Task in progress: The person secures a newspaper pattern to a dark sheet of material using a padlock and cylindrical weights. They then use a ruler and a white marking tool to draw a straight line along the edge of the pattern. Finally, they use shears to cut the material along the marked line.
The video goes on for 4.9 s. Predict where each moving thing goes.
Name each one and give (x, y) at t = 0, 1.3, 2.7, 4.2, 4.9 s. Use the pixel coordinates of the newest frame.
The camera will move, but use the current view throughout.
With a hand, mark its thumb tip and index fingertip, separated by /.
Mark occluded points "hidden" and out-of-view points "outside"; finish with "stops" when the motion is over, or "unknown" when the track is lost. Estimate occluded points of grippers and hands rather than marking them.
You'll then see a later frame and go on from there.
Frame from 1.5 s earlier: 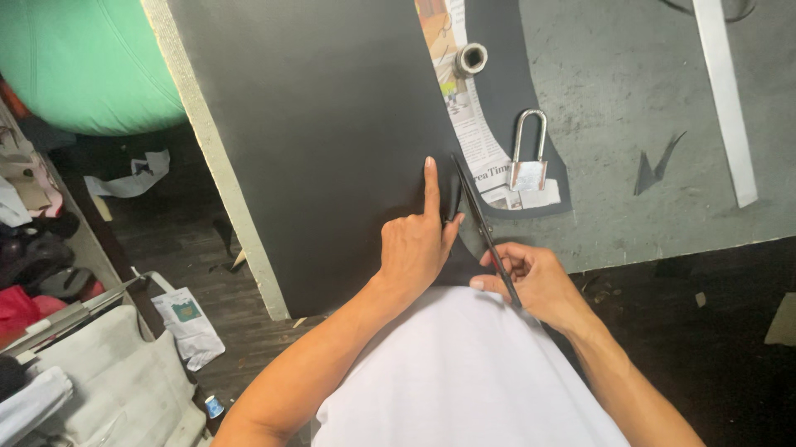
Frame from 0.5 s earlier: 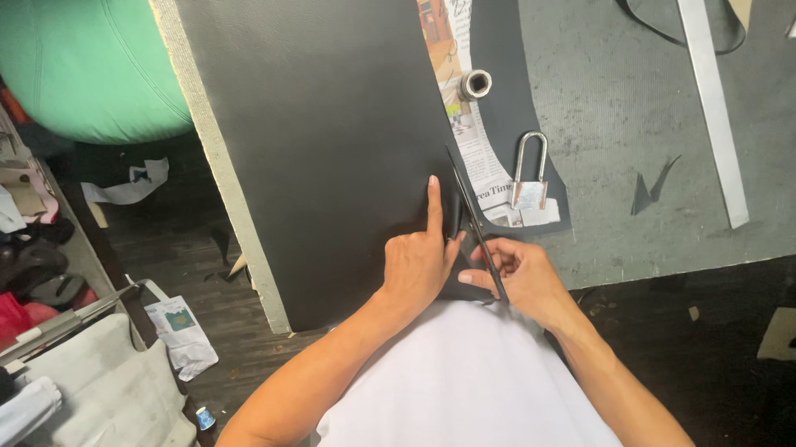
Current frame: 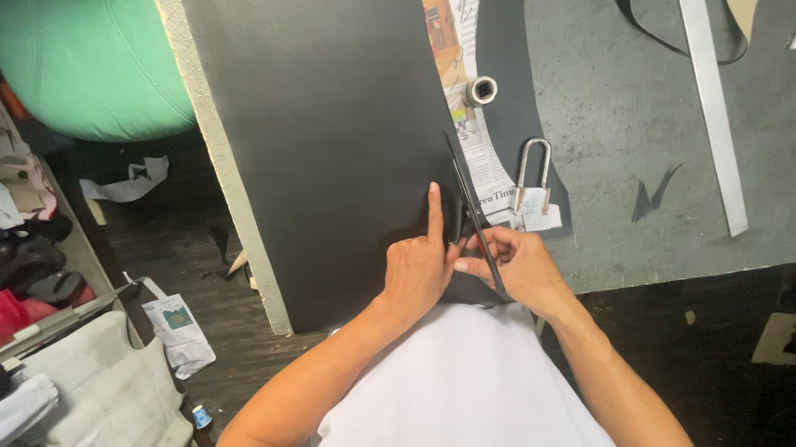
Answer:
red and black handled shears: (474, 216) (459, 174) (437, 109) (436, 175) (336, 70)
dark leather sheet with beige backing: (326, 151) (326, 151) (326, 151) (312, 26) outside
left hand: (454, 249)/(427, 190) (452, 249)/(426, 191) (458, 246)/(427, 190) (161, 80)/(166, 65) outside
right hand: (459, 267)/(470, 256) (441, 226)/(454, 221) (414, 157)/(427, 159) (416, 222)/(425, 222) (288, 72)/(294, 87)

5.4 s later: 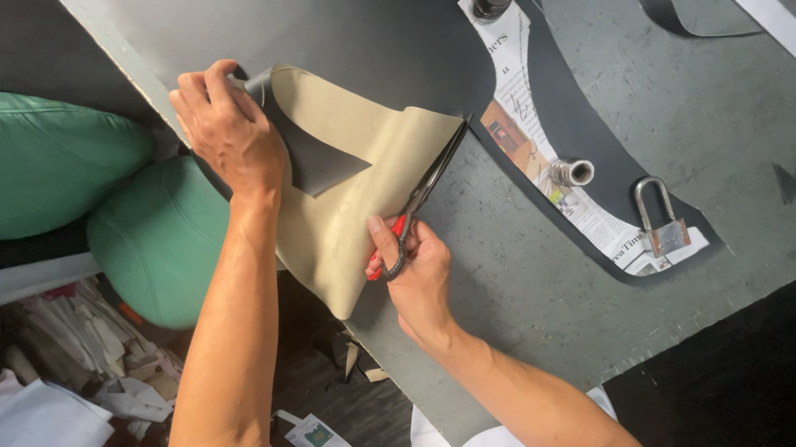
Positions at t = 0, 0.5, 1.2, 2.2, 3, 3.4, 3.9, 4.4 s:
red and black handled shears: (417, 202) (413, 197) (410, 194) (421, 187) (453, 178) (472, 171) (503, 165) (526, 142)
dark leather sheet with beige backing: (354, 87) (352, 82) (352, 83) (350, 79) (352, 74) (344, 74) (343, 83) (342, 96)
left hand: (231, 95)/(230, 67) (228, 95)/(229, 70) (227, 96)/(228, 71) (227, 98)/(229, 71) (229, 96)/(227, 69) (229, 95)/(226, 70) (299, 164)/(261, 119) (376, 212)/(342, 193)
right hand: (374, 223)/(375, 233) (369, 219)/(370, 227) (368, 212)/(367, 224) (380, 204)/(382, 219) (416, 208)/(419, 219) (443, 206)/(446, 218) (478, 200)/(484, 211) (508, 180)/(522, 194)

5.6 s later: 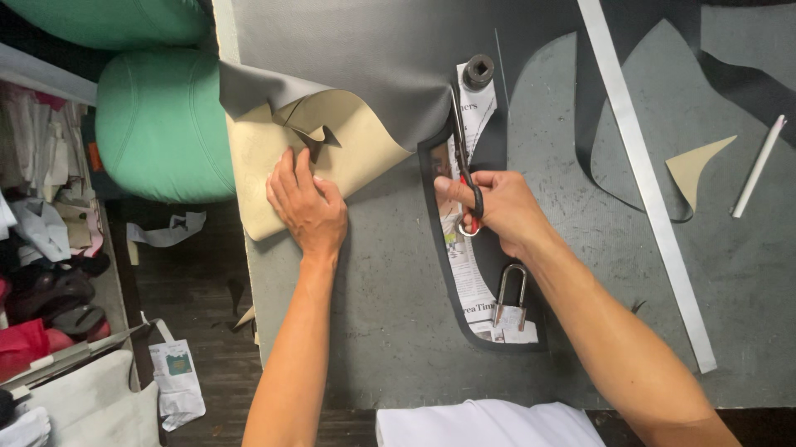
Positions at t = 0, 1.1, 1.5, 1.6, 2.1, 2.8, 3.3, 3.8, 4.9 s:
red and black handled shears: (463, 161) (461, 131) (593, 195) (703, 208) outside outside outside hidden hidden
dark leather sheet with beige backing: (348, 87) (348, 85) (348, 86) (348, 89) (394, 69) stops
long metal ruler: (632, 137) (632, 137) (632, 137) (632, 137) (632, 137) (632, 137) (633, 71) outside (500, 36)
white marking pen: (759, 166) (759, 166) (759, 166) (759, 166) (759, 166) (747, 159) (669, 201) (795, 144) (642, 22)
left hand: (320, 180)/(303, 152) (320, 181)/(302, 152) (322, 176)/(297, 142) (326, 177)/(300, 140) (385, 133)/(356, 100) (485, 86)/(460, 63) (492, 87)/(458, 66) (491, 86)/(464, 69) (488, 94)/(443, 56)
right hand: (439, 183)/(452, 197) (437, 156)/(451, 171) (561, 235)/(588, 204) (644, 241)/(695, 212) outside (730, 189)/(727, 161) (648, 222)/(659, 210) (754, 164)/(784, 135) (644, 33)/(628, 17)

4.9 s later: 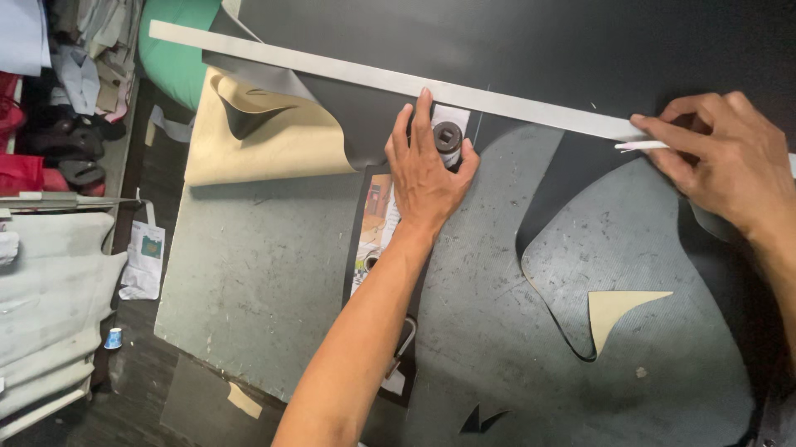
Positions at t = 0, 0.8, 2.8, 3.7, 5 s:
white marking pen: (649, 145) (563, 91) hidden hidden hidden
silver padlock: (400, 350) (400, 350) (400, 350) (382, 350) hidden
left hand: (465, 148)/(424, 94) (466, 147)/(423, 98) (359, 345)/(364, 330) (338, 313)/(365, 294) (379, 343)/(364, 312)
right hand: (655, 155)/(645, 131) (590, 116)/(580, 89) (700, 371)/(709, 371) (392, 387)/(382, 349) outside

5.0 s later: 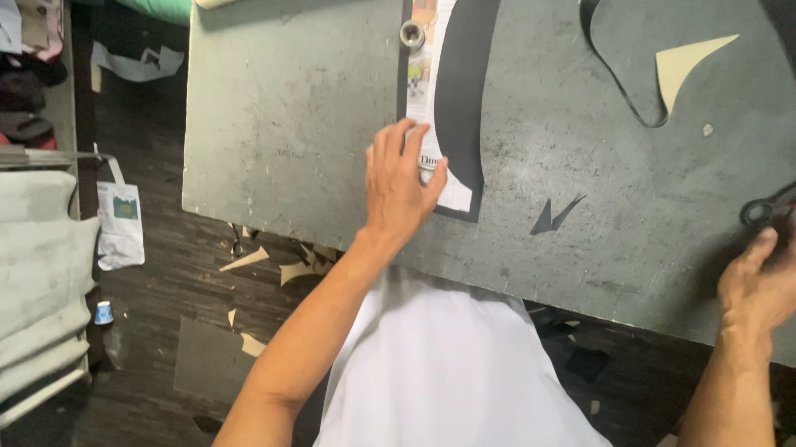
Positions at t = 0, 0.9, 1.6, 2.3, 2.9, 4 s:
red and black handled shears: (774, 209) (557, 234) (554, 221) (552, 225) (546, 229) (517, 233)
left hand: (439, 163)/(423, 124) (456, 197)/(429, 161) (464, 203)/(434, 151) (464, 203)/(435, 156) (462, 202)/(436, 164) (462, 209)/(434, 162)
right hand: (769, 234)/(789, 215) (571, 295)/(573, 273) (574, 279)/(577, 256) (568, 280)/(572, 258) (556, 283)/(563, 262) (514, 288)/(525, 271)

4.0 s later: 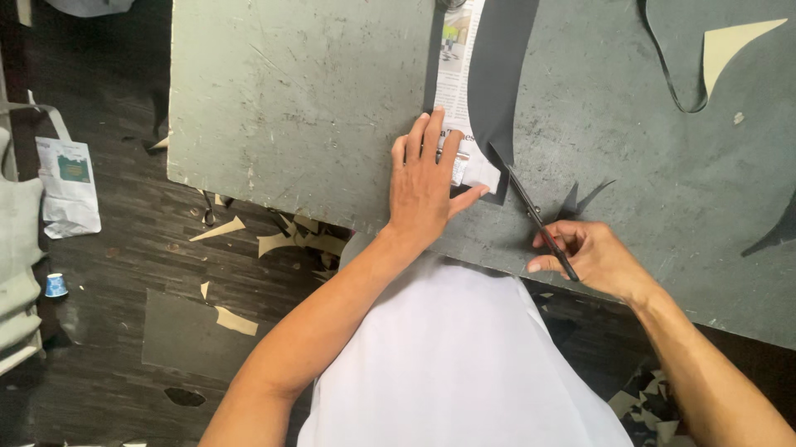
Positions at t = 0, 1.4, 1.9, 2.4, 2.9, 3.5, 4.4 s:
red and black handled shears: (534, 214) (502, 214) (496, 213) (488, 212) (485, 200) (485, 193) (480, 185)
left hand: (482, 187)/(456, 136) (454, 181)/(455, 142) (449, 179)/(455, 143) (446, 183)/(455, 145) stops
right hand: (529, 270)/(537, 252) (484, 264)/(497, 251) (473, 261)/(487, 250) (464, 257)/(480, 249) (457, 249)/(475, 242) (452, 238)/(470, 234) (447, 225)/(462, 226)

